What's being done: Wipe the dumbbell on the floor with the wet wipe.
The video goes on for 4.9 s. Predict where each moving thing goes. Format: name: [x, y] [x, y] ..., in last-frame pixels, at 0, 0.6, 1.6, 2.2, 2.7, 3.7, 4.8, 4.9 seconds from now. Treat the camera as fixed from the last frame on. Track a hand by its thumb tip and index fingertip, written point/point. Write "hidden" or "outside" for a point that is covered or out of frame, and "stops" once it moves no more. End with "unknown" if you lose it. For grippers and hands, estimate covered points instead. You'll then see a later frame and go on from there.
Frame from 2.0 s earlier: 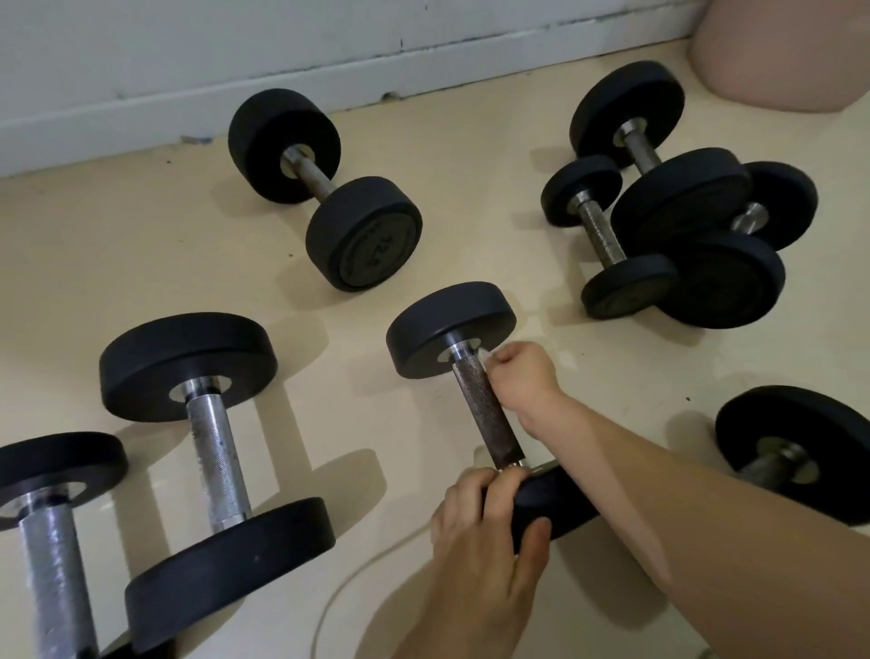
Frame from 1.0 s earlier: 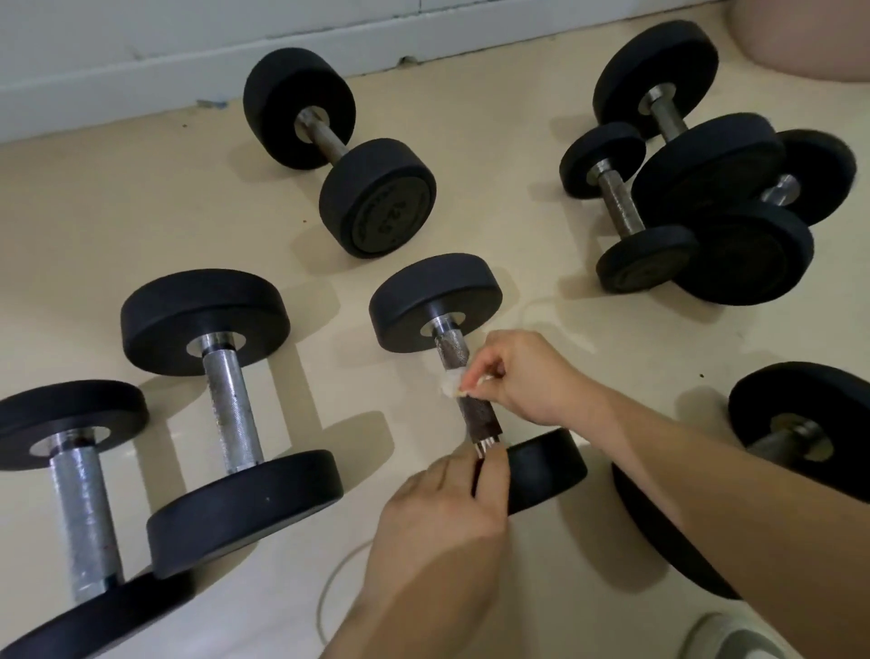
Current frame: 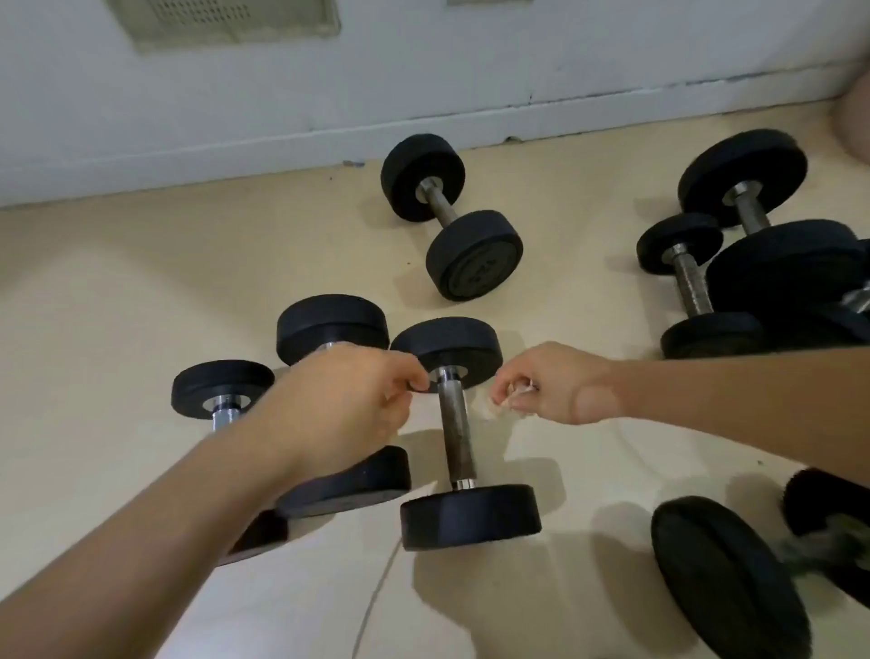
stained wet wipe: [492, 402] [419, 390] [387, 399] [117, 442] [176, 496] [118, 492] [114, 516] [95, 517]
black dumbbell with dark tarnished handle: [455, 429] [433, 435] [476, 424] stops
left hand: [412, 381]/[437, 373] [448, 578]/[419, 508] [164, 520]/[207, 489] [80, 434]/[101, 438] [138, 470]/[152, 504] [73, 507]/[71, 519] [90, 519]/[78, 522] [80, 492]/[54, 508]
right hand: [506, 397]/[494, 400] [434, 395]/[426, 389] [386, 387]/[371, 396] [126, 410]/[126, 414] [203, 467]/[189, 470] [158, 478]/[136, 462] [133, 509]/[115, 495] [125, 498]/[115, 488]

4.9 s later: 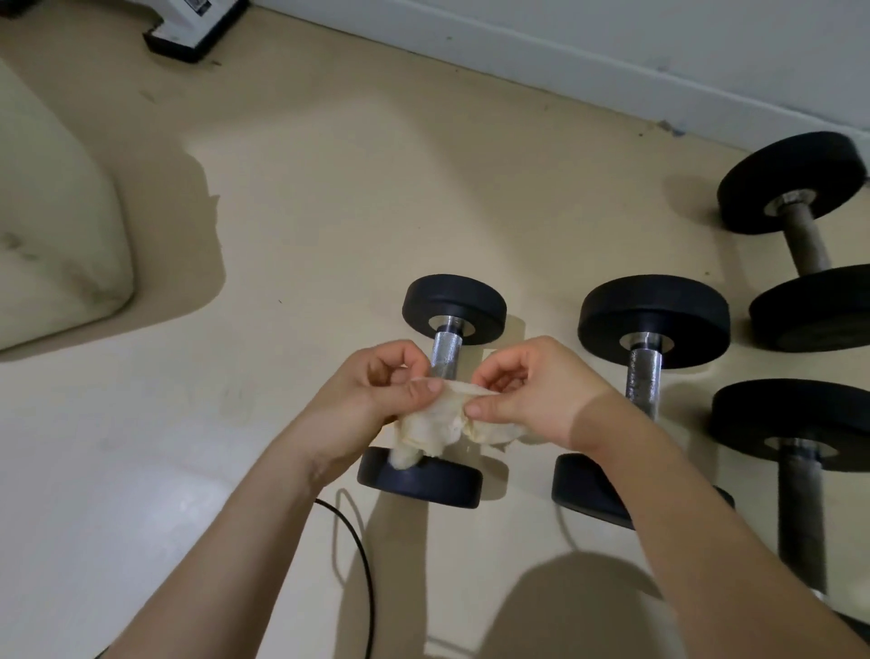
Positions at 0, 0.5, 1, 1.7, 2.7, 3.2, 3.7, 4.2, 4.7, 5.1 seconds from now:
stained wet wipe: [446, 420] [432, 413] [483, 386] [473, 366] [501, 424] [500, 364] [452, 419] [389, 411] [377, 356] [377, 348]
small black dumbbell with chrome handle: [442, 374] [442, 374] [442, 374] [442, 374] [442, 374] [499, 406] [475, 383] [411, 366] [391, 380] [383, 377]
left hand: [449, 389]/[421, 392] [432, 401]/[412, 392] [504, 350]/[469, 358] [467, 360]/[459, 364] [495, 436]/[501, 437] [514, 535]/[504, 466] [415, 491]/[437, 460] [384, 499]/[368, 464] [356, 463]/[320, 422] [341, 461]/[316, 447]
right hand: [461, 410]/[467, 398] [453, 430]/[448, 420] [479, 398]/[474, 425] [477, 370]/[482, 373] [485, 433]/[493, 426] [506, 362]/[498, 357] [452, 414]/[450, 411] [391, 399]/[387, 396] [390, 349]/[375, 348] [390, 344]/[378, 342]

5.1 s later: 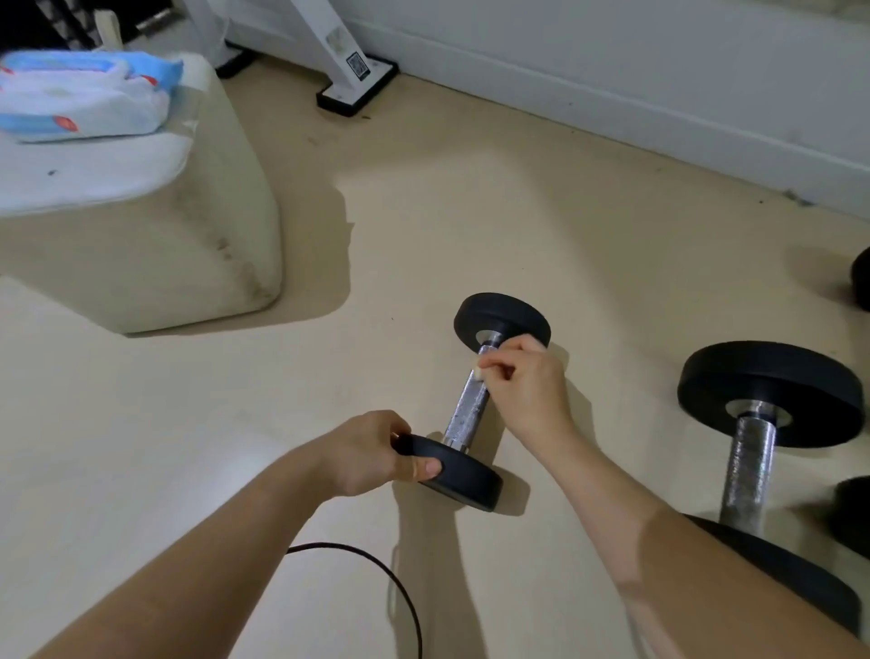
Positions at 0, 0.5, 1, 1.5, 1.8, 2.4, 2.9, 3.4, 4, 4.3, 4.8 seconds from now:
stained wet wipe: [478, 371] [462, 356] [403, 326] [416, 365] [421, 341] [409, 370] [369, 373] [349, 375] [421, 392] [400, 403] [476, 385]
small black dumbbell with chrome handle: [470, 401] [449, 391] [400, 369] [409, 376] [410, 374] [412, 371] [379, 356] [370, 349] [434, 375] [421, 367] [479, 395]
left hand: [440, 466]/[413, 450] [393, 433]/[406, 387] [369, 401]/[345, 387] [405, 429]/[360, 391] [405, 428]/[358, 383] [407, 432]/[361, 386] [379, 416]/[323, 356] [357, 410]/[328, 371] [448, 449]/[400, 389] [400, 427]/[382, 387] [484, 477]/[460, 442]
right hand: [490, 370]/[480, 366] [466, 371]/[457, 372] [410, 329]/[403, 324] [421, 348]/[411, 339] [422, 360]/[416, 343] [425, 366]/[412, 368] [383, 374]/[373, 378] [362, 377]/[351, 378] [435, 396]/[422, 397] [418, 407]/[407, 412] [492, 393]/[477, 393]

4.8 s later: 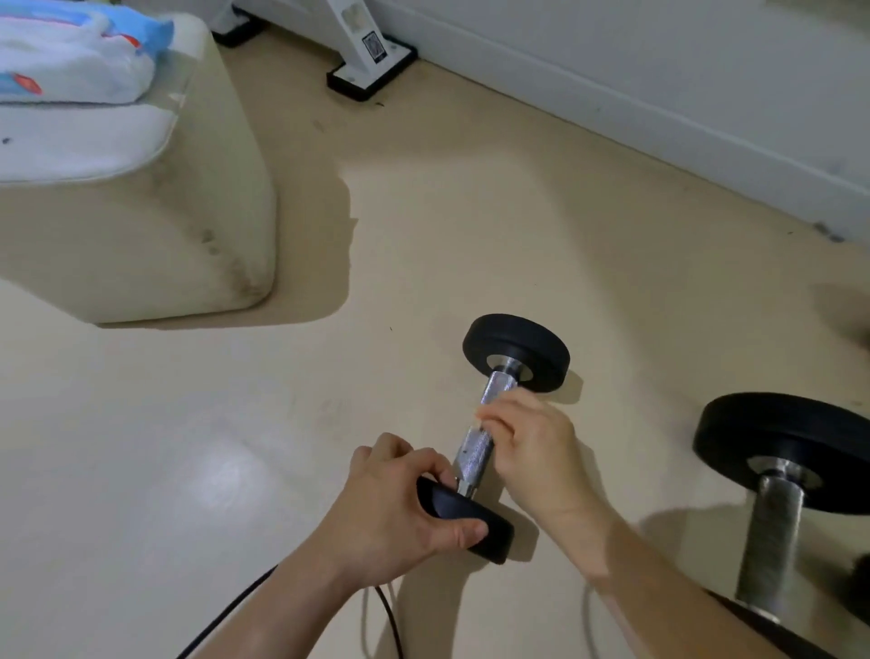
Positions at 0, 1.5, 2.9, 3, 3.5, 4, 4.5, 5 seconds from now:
stained wet wipe: [480, 416] [352, 341] outside outside outside outside [780, 545] [744, 521]
small black dumbbell with chrome handle: [484, 431] [347, 366] [418, 397] stops
medium black dumbbell with chrome handle: [769, 543] [769, 543] [769, 543] [769, 543] [769, 543] [769, 543] [834, 565] [778, 539]
left hand: [485, 531]/[460, 485] [329, 399]/[288, 381] unknown
right hand: [497, 427]/[481, 425] [361, 348]/[351, 337] outside outside outside outside [792, 559]/[779, 538] [750, 527]/[749, 522]

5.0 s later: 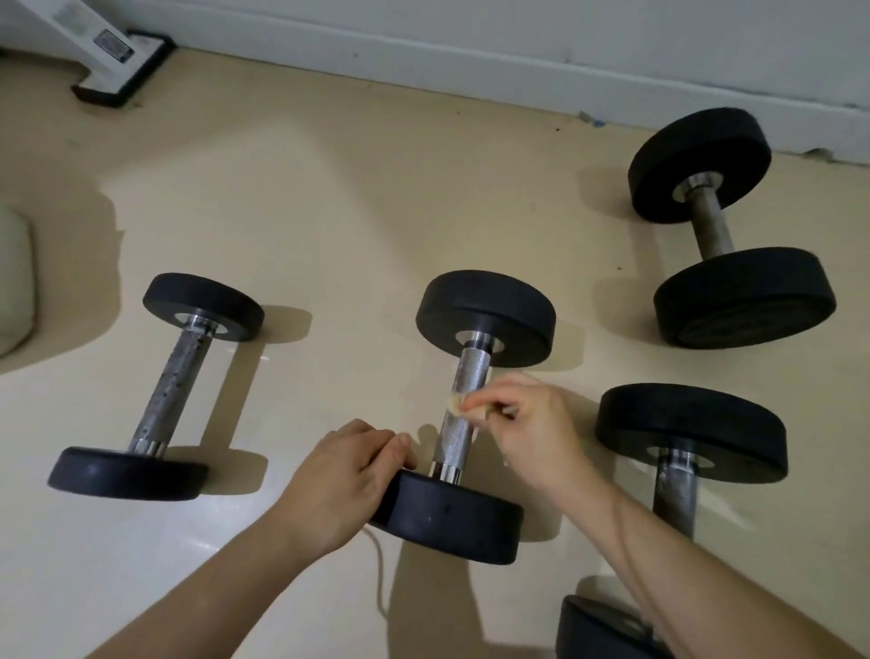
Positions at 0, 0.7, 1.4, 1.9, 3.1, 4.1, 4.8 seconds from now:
stained wet wipe: [464, 408] [469, 390] [477, 410] [462, 390] [466, 428] [501, 441] [474, 437]
medium black dumbbell with chrome handle: [459, 414] [467, 414] [467, 414] [467, 414] [467, 414] [467, 414] [490, 423]
left hand: [404, 430]/[412, 467] [472, 396]/[474, 372] [474, 419]/[460, 419] [464, 400]/[448, 409] [469, 434]/[455, 435] [509, 483]/[497, 481] [466, 484]/[440, 445]
right hand: [475, 411]/[462, 407] [470, 404]/[464, 385] [475, 418]/[474, 417] [466, 397]/[470, 394] [467, 443]/[473, 446] [505, 446]/[507, 416] [478, 417]/[457, 409]

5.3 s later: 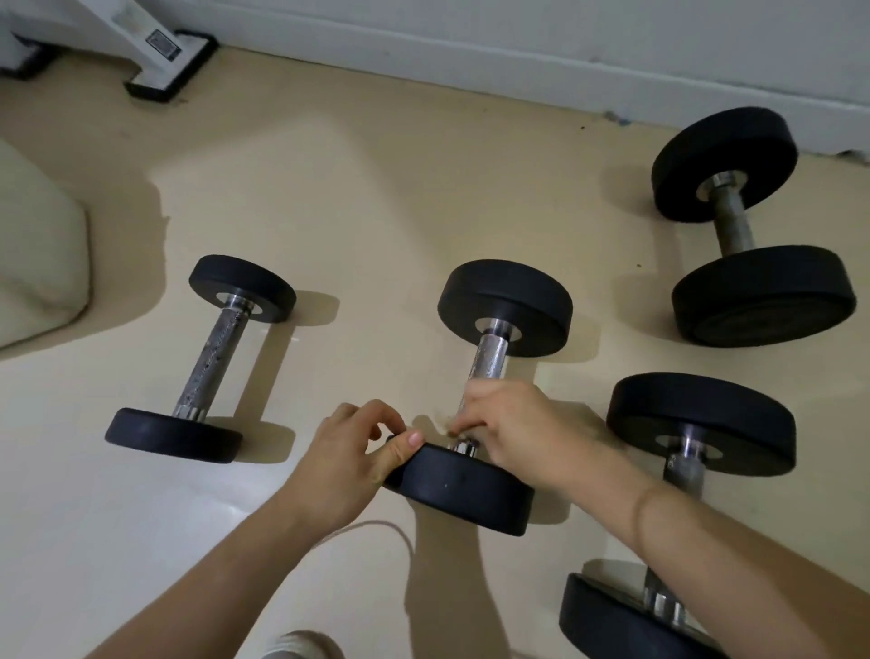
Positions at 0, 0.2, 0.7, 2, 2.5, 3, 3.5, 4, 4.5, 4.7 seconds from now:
stained wet wipe: [454, 436] [467, 350] [445, 378] [415, 333] [360, 407] [368, 351] [529, 13] outside outside outside
medium black dumbbell with chrome handle: [480, 391] [469, 391] [457, 388] [394, 365] [387, 360] [358, 353] [365, 350] stops
left hand: [418, 433]/[407, 437] [398, 423]/[395, 433] [413, 423]/[382, 408] [361, 427]/[321, 371] [342, 423]/[317, 365] [198, 517]/[265, 417] outside outside outside outside
right hand: [468, 429]/[450, 427] [486, 369]/[470, 357] [464, 387]/[451, 380] [422, 359]/[412, 350] [368, 397]/[357, 403] [386, 346]/[367, 331] outside outside outside outside

